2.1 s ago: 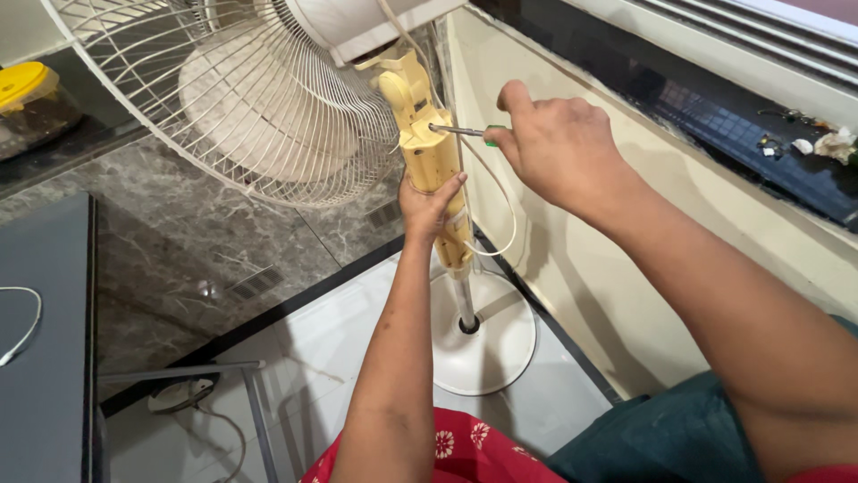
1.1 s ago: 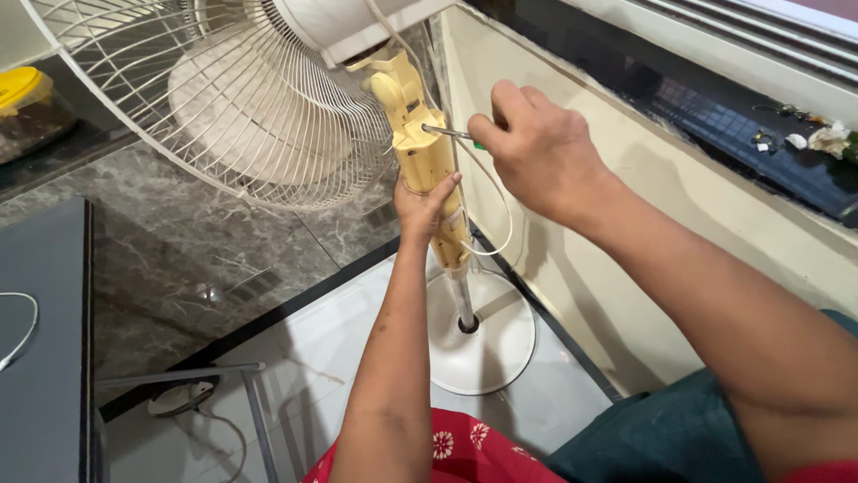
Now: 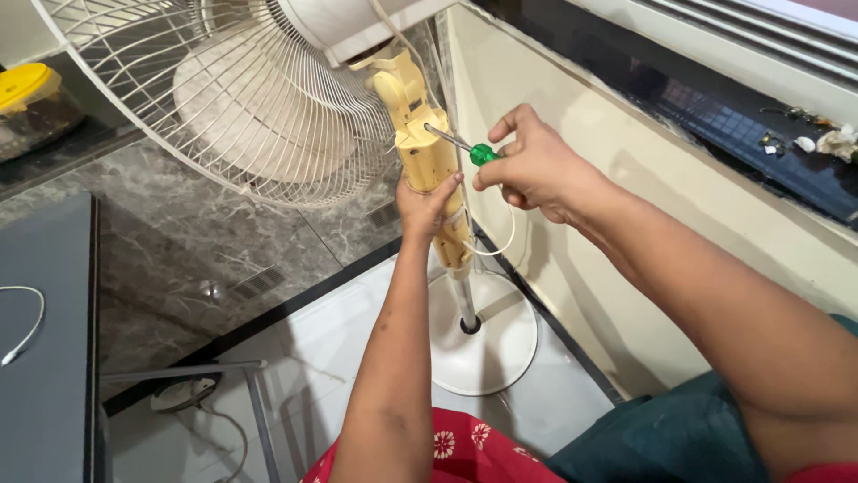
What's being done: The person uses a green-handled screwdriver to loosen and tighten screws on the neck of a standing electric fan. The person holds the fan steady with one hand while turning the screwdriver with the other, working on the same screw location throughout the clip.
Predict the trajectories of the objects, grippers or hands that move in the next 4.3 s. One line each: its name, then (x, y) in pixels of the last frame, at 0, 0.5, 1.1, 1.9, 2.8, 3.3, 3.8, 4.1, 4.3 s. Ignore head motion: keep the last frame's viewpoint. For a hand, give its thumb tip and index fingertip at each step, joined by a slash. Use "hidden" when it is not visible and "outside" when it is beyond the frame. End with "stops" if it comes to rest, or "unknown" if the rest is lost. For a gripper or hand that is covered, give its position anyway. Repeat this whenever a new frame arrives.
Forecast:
green-handled screwdriver: (479, 153) (489, 141) (489, 147) (496, 137) (492, 143) (478, 133) (489, 136) stops
right hand: (483, 176)/(497, 137) (508, 146)/(503, 138) (488, 157)/(492, 137) (497, 147)/(519, 150) (488, 154)/(498, 145) (510, 148)/(503, 142) (512, 144)/(511, 123) (488, 139)/(511, 137) (483, 139)/(513, 136)

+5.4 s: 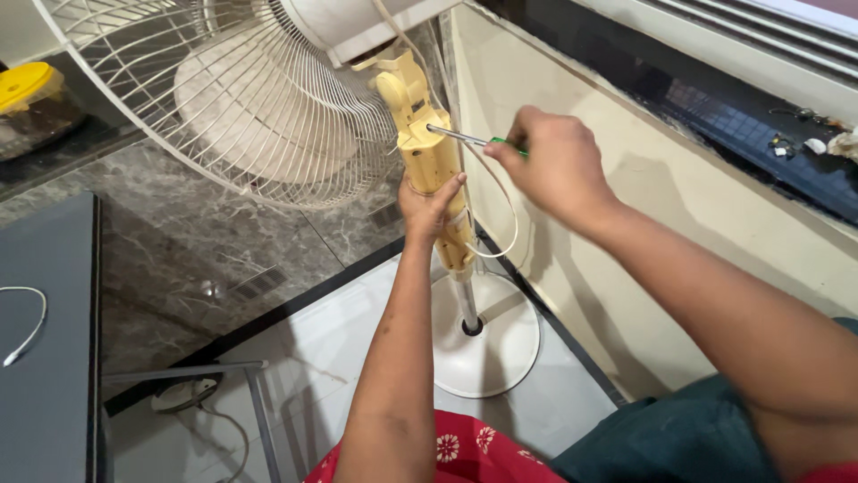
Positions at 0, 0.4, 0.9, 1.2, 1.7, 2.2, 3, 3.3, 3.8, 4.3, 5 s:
green-handled screwdriver: (493, 142) (480, 134) (482, 131) (493, 137) (496, 135) (490, 149) (499, 139) (512, 126) (498, 148) (494, 161) (500, 145)
right hand: (486, 150)/(518, 142) (505, 145)/(503, 137) (506, 132)/(516, 143) (481, 147)/(518, 137) (502, 150)/(516, 138) (488, 160)/(509, 143) (499, 168)/(518, 120) (519, 147)/(534, 132) (497, 165)/(522, 149) (496, 177)/(523, 172) (496, 157)/(515, 153)

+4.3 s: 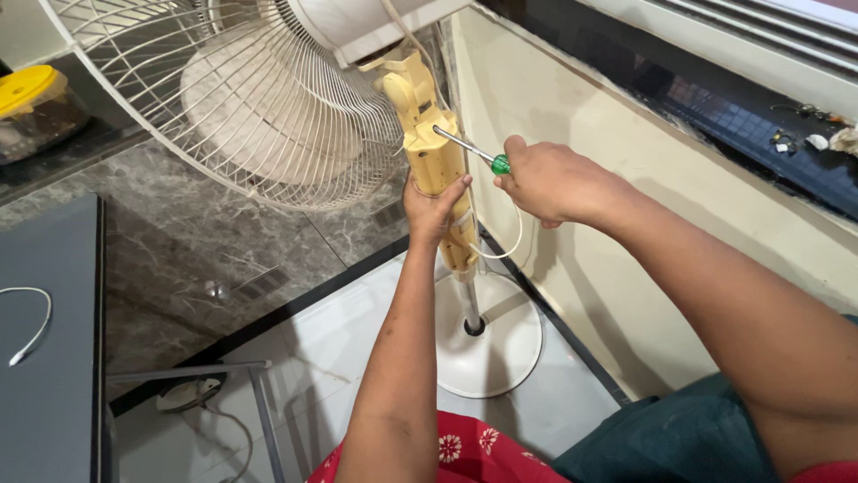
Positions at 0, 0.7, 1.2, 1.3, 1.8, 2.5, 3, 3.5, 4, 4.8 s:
green-handled screwdriver: (499, 164) (505, 148) (491, 125) (491, 124) (496, 134) (493, 146) (500, 138) (490, 137) (499, 136) (481, 131)
right hand: (500, 180)/(527, 175) (500, 160)/(520, 156) (533, 132)/(506, 119) (532, 135)/(500, 121) (520, 137)/(521, 136) (503, 150)/(510, 136) (500, 137)/(519, 137) (502, 135)/(512, 139) (511, 138)/(515, 124) (513, 138)/(501, 117)

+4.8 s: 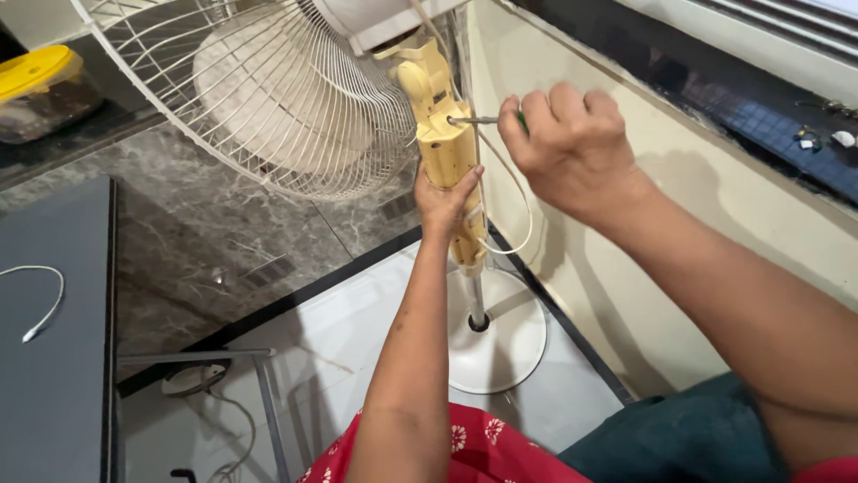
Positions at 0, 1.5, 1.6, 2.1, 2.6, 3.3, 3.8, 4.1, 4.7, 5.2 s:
green-handled screwdriver: (499, 121) (517, 143) (509, 150) (498, 137) (498, 137) (497, 127) (514, 134) (505, 123) (495, 130) (514, 136)
right hand: (531, 129)/(520, 107) (523, 161)/(543, 134) (511, 170)/(526, 139) (501, 151)/(503, 131) (516, 151)/(521, 141) (525, 136)/(529, 139) (507, 153)/(533, 126) (535, 139)/(532, 139) (531, 138)/(526, 135) (530, 149)/(533, 115)

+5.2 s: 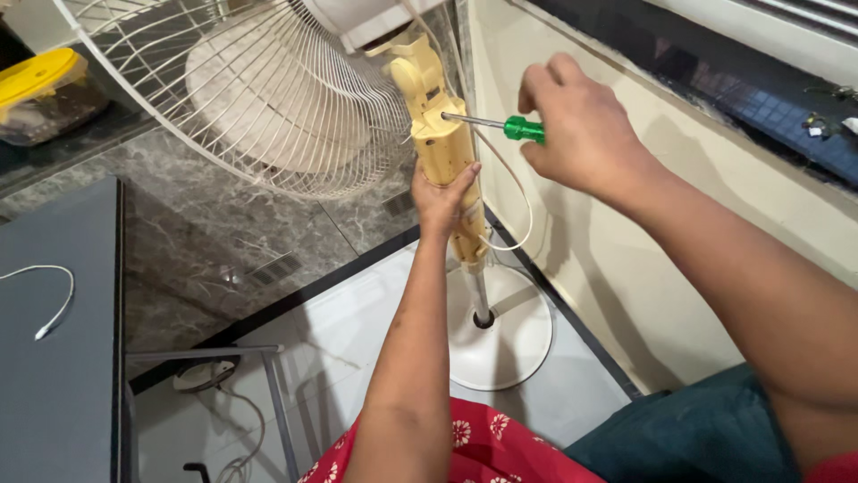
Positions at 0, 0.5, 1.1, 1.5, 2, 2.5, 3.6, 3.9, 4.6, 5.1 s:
green-handled screwdriver: (513, 127) (512, 123) (506, 117) (506, 123) (513, 127) (506, 115) (507, 126) (512, 139) (499, 118) (512, 121)
right hand: (530, 140)/(532, 105) (515, 139)/(539, 119) (526, 111)/(531, 115) (504, 136)/(532, 128) (512, 124)/(538, 133) (535, 119)/(538, 117) (536, 137)/(534, 134) (507, 155)/(536, 153) (535, 123)/(520, 115) (508, 135)/(529, 115)

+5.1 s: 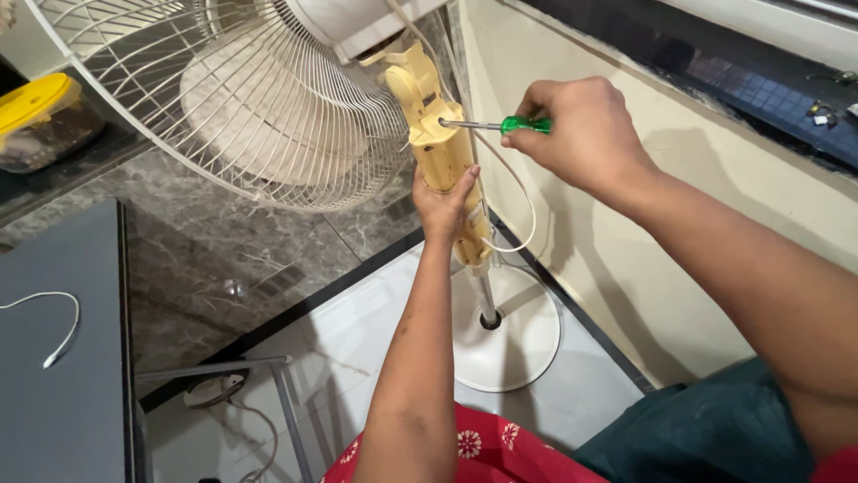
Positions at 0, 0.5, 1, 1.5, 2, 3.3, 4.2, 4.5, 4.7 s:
green-handled screwdriver: (509, 125) (508, 145) (484, 135) (516, 125) (503, 126) (501, 131) (512, 132) (496, 122) (500, 122)
right hand: (506, 139)/(527, 117) (496, 150)/(525, 138) (520, 158)/(505, 134) (521, 142)/(531, 130) (529, 131)/(539, 132) (505, 155)/(517, 117) (512, 116)/(540, 135) (528, 127)/(520, 122) (535, 136)/(539, 142)

